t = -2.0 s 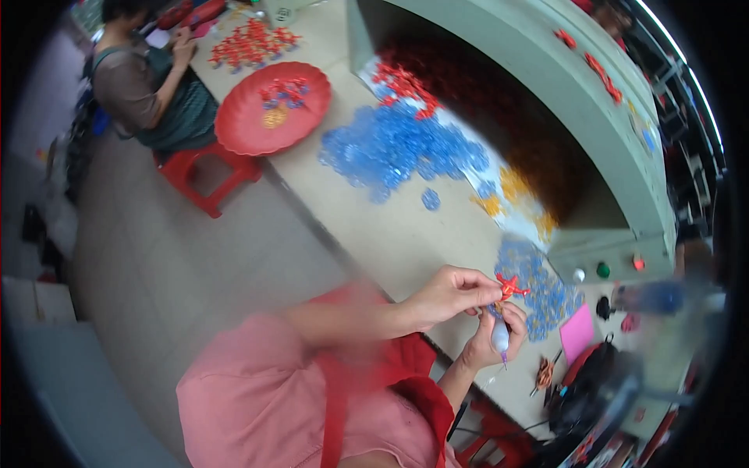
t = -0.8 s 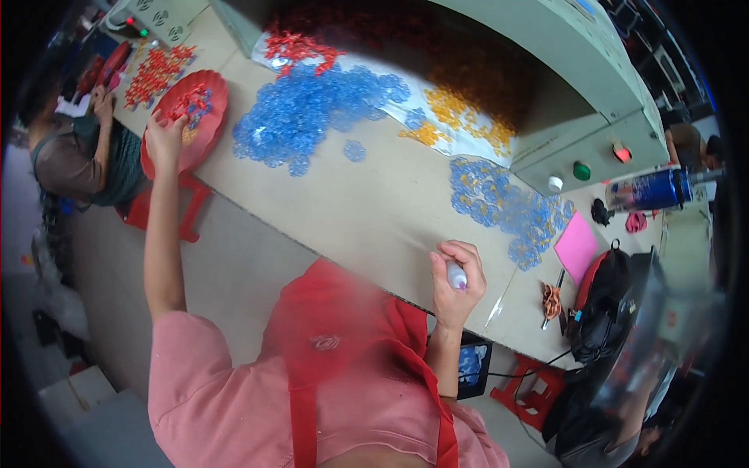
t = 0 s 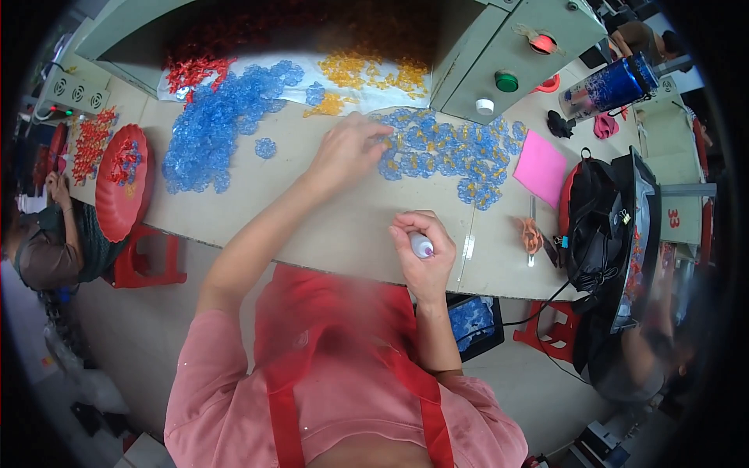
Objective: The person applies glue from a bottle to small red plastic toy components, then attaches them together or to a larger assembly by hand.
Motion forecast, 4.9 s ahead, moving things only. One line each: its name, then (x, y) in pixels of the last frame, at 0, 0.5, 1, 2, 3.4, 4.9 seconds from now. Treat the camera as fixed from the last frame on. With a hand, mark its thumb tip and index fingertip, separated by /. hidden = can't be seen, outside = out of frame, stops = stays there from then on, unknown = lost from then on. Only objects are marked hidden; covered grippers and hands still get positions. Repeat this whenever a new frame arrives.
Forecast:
white glue bottle with purple nozzle: (420, 245) (421, 243) (406, 245) (402, 301) (389, 295) (389, 296)
blue flower-shaped base with yellow insert: hidden (370, 167) (368, 194) stops
left hand: (381, 146)/(387, 132) (356, 144)/(358, 138) (257, 41)/(263, 30) (314, 204)/(335, 180) unknown
right hand: (394, 230)/(401, 219) (393, 226)/(400, 216) (377, 231)/(383, 220) (383, 300)/(416, 266) (371, 282)/(389, 262) (373, 284)/(389, 257)

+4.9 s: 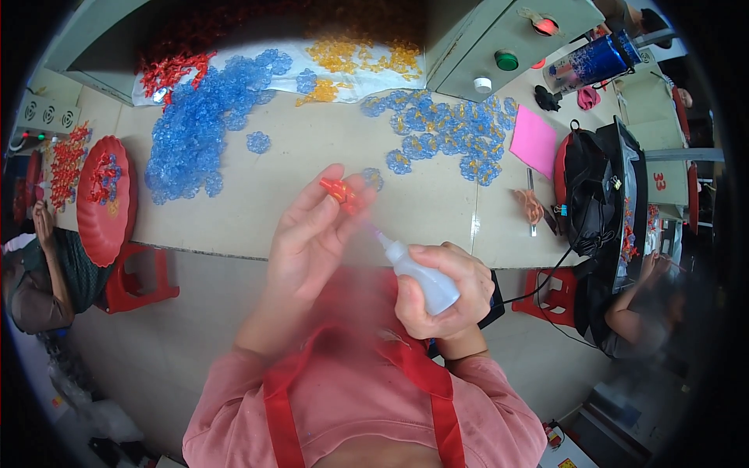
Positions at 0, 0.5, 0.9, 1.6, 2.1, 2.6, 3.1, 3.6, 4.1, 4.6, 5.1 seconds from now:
white glue bottle with purple nozzle: (425, 281) (411, 193) (409, 196) (440, 253) (437, 257) (432, 261) (436, 274) (439, 276) (444, 232) (447, 251) (447, 276)
red plastic toy figure: (341, 192) (290, 178) (293, 182) (361, 207) (365, 212) (365, 213) (369, 217) (367, 212) (363, 202) (371, 209) (375, 222)
blue flower-shaped base with yellow insert: (371, 179) (371, 179) (381, 176) (385, 253) (380, 255) (380, 246) (382, 245) (389, 244) (421, 238) (409, 264) (400, 282)
left hand: (324, 199)/(334, 164) (273, 182)/(288, 159) (276, 186)/(293, 164) (345, 212)/(360, 188) (349, 220)/(364, 191) (349, 218)/(364, 194) (354, 223)/(367, 197) (352, 217)/(363, 194) (345, 200)/(358, 184) (353, 206)/(371, 186) (357, 223)/(377, 198)
right hand: (404, 270)/(423, 241) (382, 201)/(404, 178) (381, 189)/(393, 176) (394, 255)/(397, 242) (392, 258)/(396, 245) (386, 253)/(399, 238) (392, 252)/(403, 240) (399, 249)/(409, 239) (429, 237)/(424, 212) (416, 266)/(419, 251) (398, 278)/(407, 275)

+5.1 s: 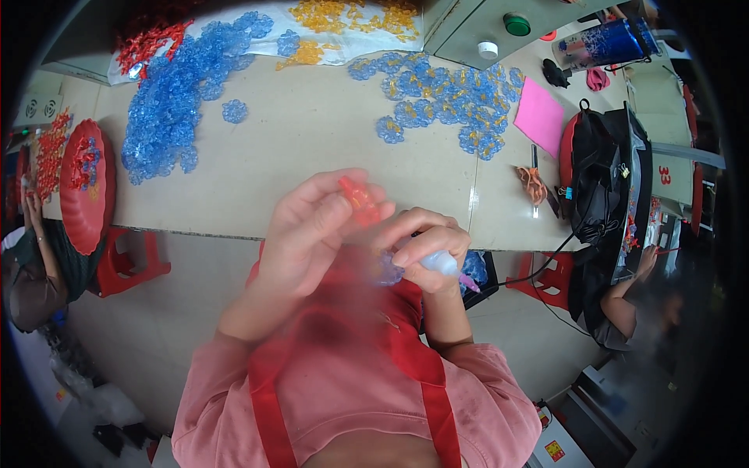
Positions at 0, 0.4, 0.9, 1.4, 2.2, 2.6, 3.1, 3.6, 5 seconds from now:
white glue bottle with purple nozzle: (440, 262) (433, 265) (434, 266) (432, 264) (443, 237) (439, 218) (430, 213) (435, 235) (430, 244)
red plastic toy figure: (359, 200) (365, 219) (365, 225) (366, 226) (363, 190) (361, 192) (356, 195) (358, 201) (361, 210)
blue flower-shaped base with yellow insert: (386, 269) (374, 266) (373, 263) (371, 261) (401, 248) (416, 236) (408, 236) (391, 245) (380, 238)
left hand: (337, 201)/(362, 172) (343, 220)/(366, 195) (345, 226)/(367, 199) (345, 227)/(368, 197) (343, 191)/(367, 171) (339, 195)/(362, 172) (334, 201)/(354, 172) (335, 206)/(353, 177) (352, 219)/(357, 193)
right hand: (385, 263)/(395, 260) (384, 253)/(390, 251) (385, 252)/(388, 248) (386, 257)/(389, 247) (403, 253)/(409, 230) (418, 245)/(419, 200) (414, 241)/(414, 211) (391, 256)/(408, 231) (378, 238)/(396, 224)

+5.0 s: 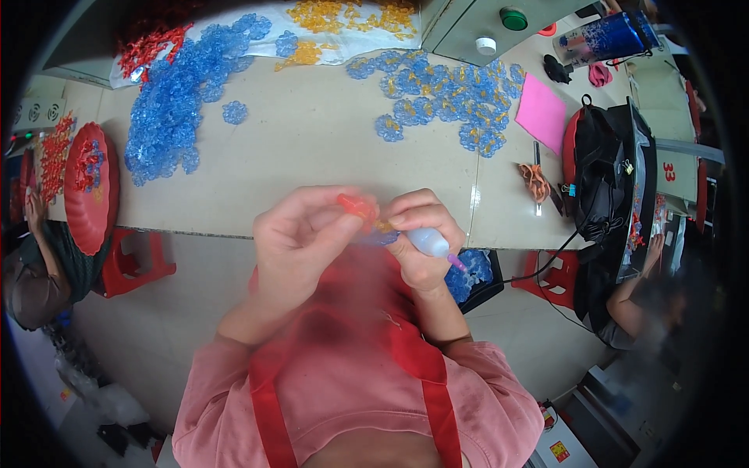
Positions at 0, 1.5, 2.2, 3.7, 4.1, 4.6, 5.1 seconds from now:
white glue bottle with purple nozzle: (428, 242) (403, 239) (401, 232) (389, 233) (386, 247) (376, 268) (371, 266)
red plastic toy figure: (358, 208) (364, 183) (366, 177) (353, 175) (330, 188) (326, 201) (324, 195)
blue flower-shaped base with yellow insert: (378, 236) (363, 215) (362, 207) (346, 203) (332, 221) (323, 229) (318, 229)
left hand: (350, 218)/(354, 192) (350, 184)/(359, 168) (353, 173)/(358, 157) (346, 207)/(342, 176) (332, 231)/(319, 184) (303, 250)/(313, 197) (314, 255)/(307, 191)
right hand: (376, 236)/(394, 223) (370, 213)/(376, 204) (369, 208)/(375, 198) (363, 213)/(364, 198) (349, 219)/(363, 208) (341, 235)/(350, 228) (337, 237)/(346, 226)

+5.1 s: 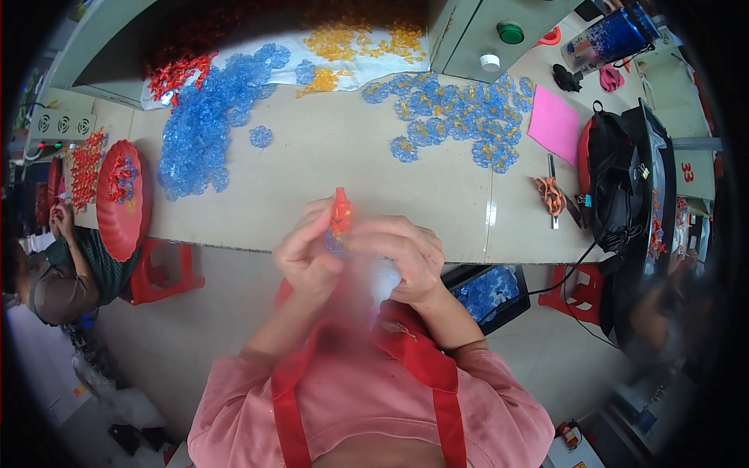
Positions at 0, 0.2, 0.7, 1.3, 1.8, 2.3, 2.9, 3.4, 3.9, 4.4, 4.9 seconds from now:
white glue bottle with purple nozzle: (384, 278) (385, 279) (379, 277) (375, 262) (383, 277) (389, 269) (436, 259) (429, 263) (427, 270) (423, 267) (429, 255)
red plastic toy figure: (341, 213) (340, 215) (337, 207) (330, 208) (340, 213) (350, 210) (402, 211) (393, 210) (386, 216) (384, 214) (388, 206)
blue flower-shaped base with yellow insert: (336, 243) (336, 245) (336, 239) (336, 233) hidden hidden (398, 241) (391, 240) (386, 246) (383, 243) (391, 235)
left hand: (331, 267)/(326, 209) (342, 280)/(330, 218) (341, 219)/(331, 209) (324, 211)/(330, 192) (334, 227)/(337, 202) (345, 222)/(349, 200) (401, 256)/(383, 205) (393, 259)/(376, 209) (382, 261)/(371, 211) (381, 256)/(372, 214) (388, 249)/(377, 208)
right hand: (353, 251)/(360, 240) (355, 255)/(360, 244) (360, 251)/(359, 237) (356, 240)/(350, 228) (356, 254)/(359, 246) (363, 246)/(368, 241) (399, 239)/(412, 231) (398, 235)/(405, 232) (400, 241)/(409, 243) (392, 239)/(401, 237) (394, 231)/(407, 225)

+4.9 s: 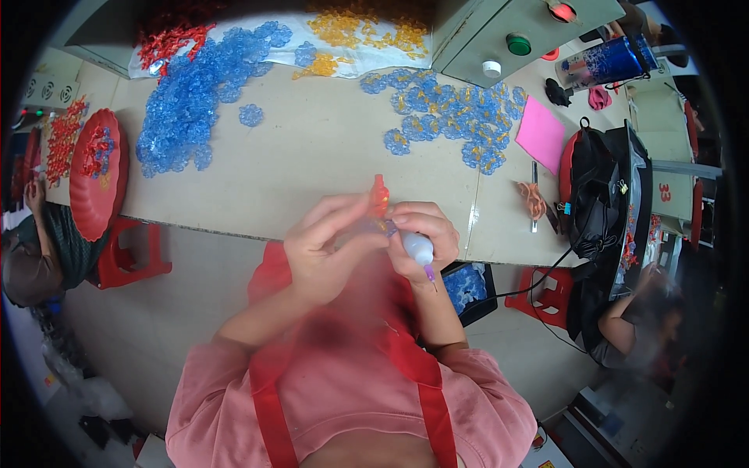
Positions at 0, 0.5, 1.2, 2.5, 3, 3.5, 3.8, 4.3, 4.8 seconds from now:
white glue bottle with purple nozzle: (418, 248) (427, 242) (395, 256) (403, 254) (393, 246) (400, 227) (402, 218) (398, 222) (404, 215)
red plastic toy figure: (379, 197) (395, 189) (365, 186) (371, 190) (346, 176) (332, 163) (331, 150) (327, 149) (287, 122)
blue flower-shaped base with yellow insert: (380, 226) (392, 217) (354, 213) (364, 219) (348, 200) (321, 183) (327, 171) (313, 156) (301, 143)
left hand: (375, 240)/(369, 197) (400, 228)/(384, 191) (315, 202)/(369, 190) (340, 216)/(357, 182) (349, 216)/(348, 172) (349, 190)/(322, 141) (347, 181)/(322, 133) (338, 181)/(316, 136) (302, 156)/(275, 118)
right hand: (383, 222)/(398, 217) (387, 227)/(410, 211) (363, 219)/(384, 212) (377, 220)/(387, 216) (368, 215)/(370, 212) (373, 203)/(383, 199) (375, 195)/(385, 192) (376, 202)/(382, 198) (382, 195)/(387, 193)

